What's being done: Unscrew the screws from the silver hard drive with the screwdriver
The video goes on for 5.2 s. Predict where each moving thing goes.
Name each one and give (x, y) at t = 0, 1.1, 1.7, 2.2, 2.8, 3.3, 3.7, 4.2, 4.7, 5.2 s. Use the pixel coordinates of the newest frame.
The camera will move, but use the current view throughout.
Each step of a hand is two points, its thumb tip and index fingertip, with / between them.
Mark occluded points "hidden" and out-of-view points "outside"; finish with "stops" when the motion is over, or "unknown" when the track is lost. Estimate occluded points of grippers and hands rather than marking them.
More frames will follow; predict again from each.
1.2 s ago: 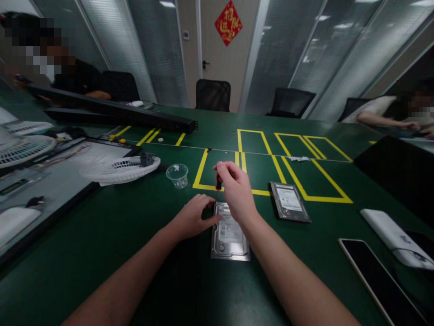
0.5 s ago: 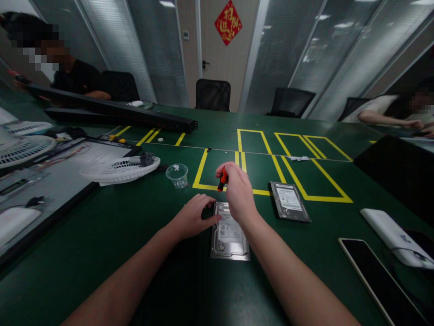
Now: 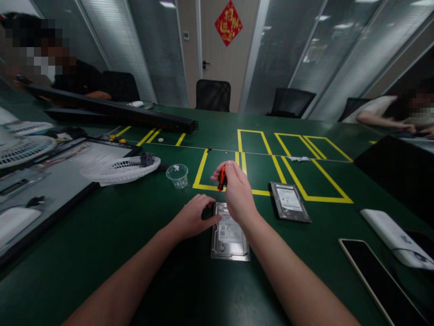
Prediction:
right hand: (229, 161)/(219, 171) (217, 164)/(219, 170) (220, 164)/(217, 171) (221, 166)/(217, 172) (224, 165)/(216, 172) (225, 165)/(218, 175) (224, 163)/(217, 174) (227, 162)/(215, 173) (212, 165)/(214, 174) (217, 164)/(219, 168)

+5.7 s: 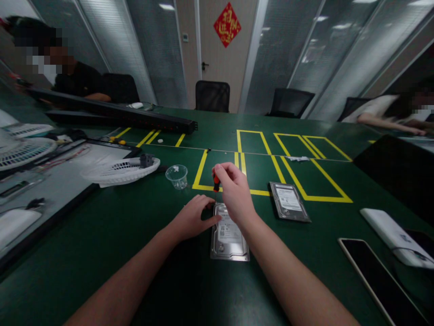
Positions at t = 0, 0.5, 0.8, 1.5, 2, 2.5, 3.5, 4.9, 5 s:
right hand: (217, 165)/(215, 173) (215, 165)/(218, 171) (217, 165)/(215, 171) (225, 164)/(220, 167) (226, 164)/(218, 173) (225, 164)/(219, 170) (225, 166)/(220, 171) stops

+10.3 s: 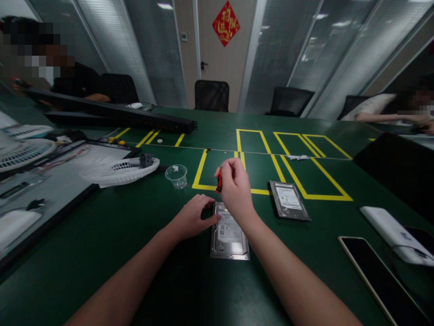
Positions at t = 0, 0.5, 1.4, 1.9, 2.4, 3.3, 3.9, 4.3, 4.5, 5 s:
red and black screwdriver: (220, 185) (218, 184) (215, 183) (217, 180) (212, 180) (213, 183) stops
right hand: (225, 163)/(222, 170) (226, 161)/(215, 171) (216, 163)/(213, 170) (208, 173)/(208, 174) (208, 176)/(204, 171) (215, 178)/(208, 172) (217, 178)/(209, 174) (219, 178)/(210, 172) (224, 176)/(209, 176) (217, 178)/(208, 177)

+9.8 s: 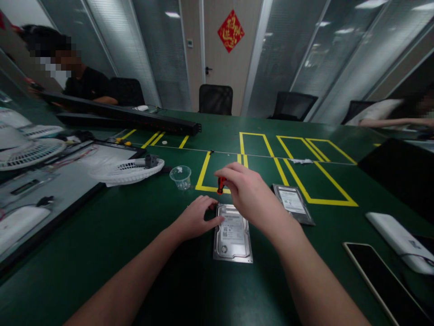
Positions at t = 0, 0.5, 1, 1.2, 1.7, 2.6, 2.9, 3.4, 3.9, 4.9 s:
right hand: (227, 181)/(214, 178) (228, 182)/(214, 175) (219, 185)/(214, 180) (219, 183)/(217, 180) (227, 181)/(215, 176) (225, 182)/(213, 177) (216, 185)/(215, 182) (223, 182)/(214, 180) stops

